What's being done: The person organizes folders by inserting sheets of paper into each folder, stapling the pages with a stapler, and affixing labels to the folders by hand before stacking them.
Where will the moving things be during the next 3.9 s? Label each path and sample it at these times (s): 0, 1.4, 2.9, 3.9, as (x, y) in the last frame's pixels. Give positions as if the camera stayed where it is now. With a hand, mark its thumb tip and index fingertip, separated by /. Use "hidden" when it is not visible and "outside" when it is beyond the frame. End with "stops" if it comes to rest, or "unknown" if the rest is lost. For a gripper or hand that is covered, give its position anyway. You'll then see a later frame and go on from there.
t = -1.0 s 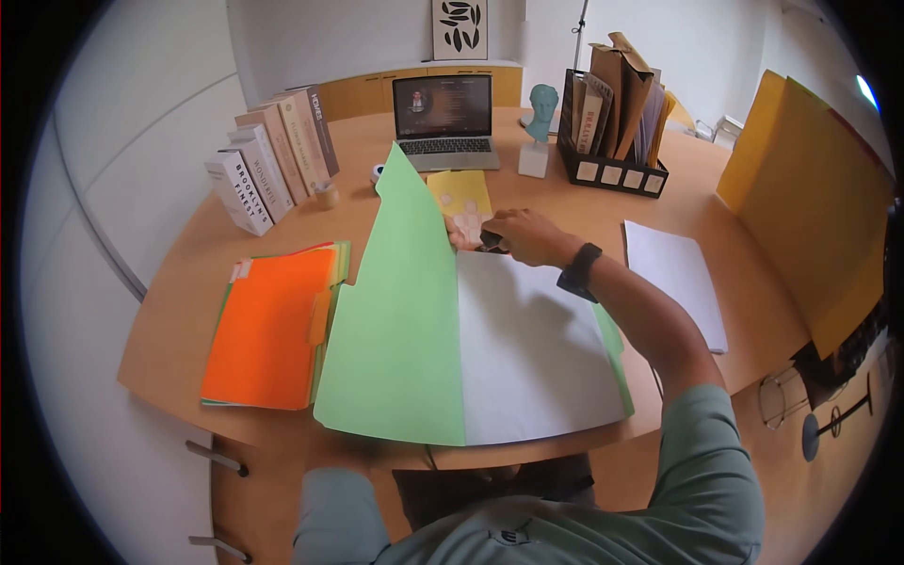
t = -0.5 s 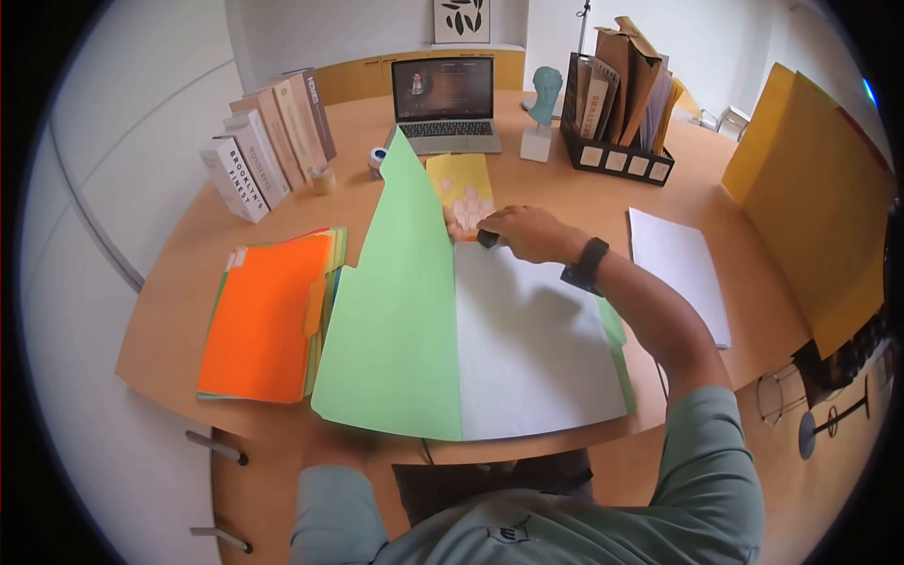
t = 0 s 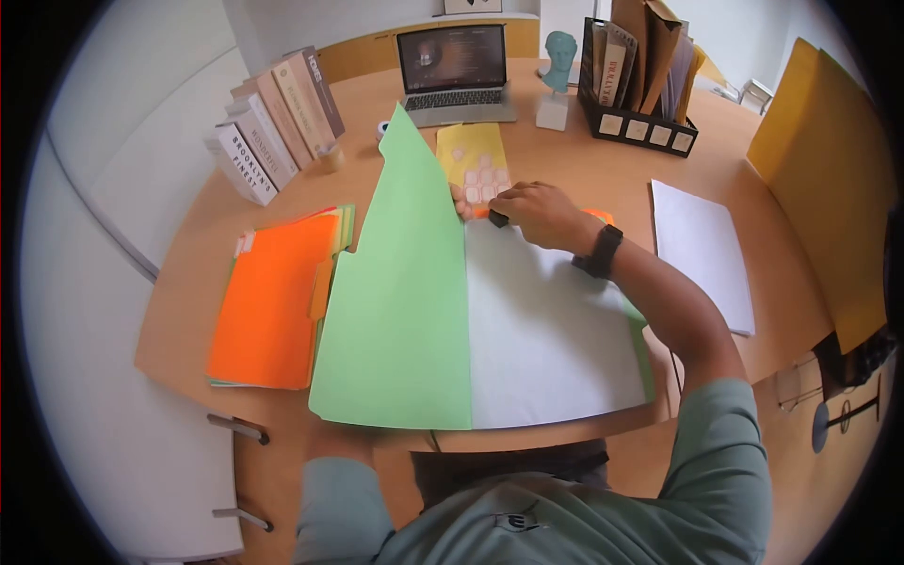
green folder with white paper: (468, 314) (534, 309) (542, 327) (529, 332)
black stapler: (500, 216) (581, 177) stops
small white sticker label: hidden hidden (497, 181) (479, 201)
left hand: (447, 177)/(457, 187) (453, 224)/(442, 221) (470, 229)/(473, 234) (475, 236)/(478, 240)
right hand: (522, 216)/(498, 210) (618, 196)/(611, 190) (505, 196)/(501, 194) (483, 206)/(487, 206)

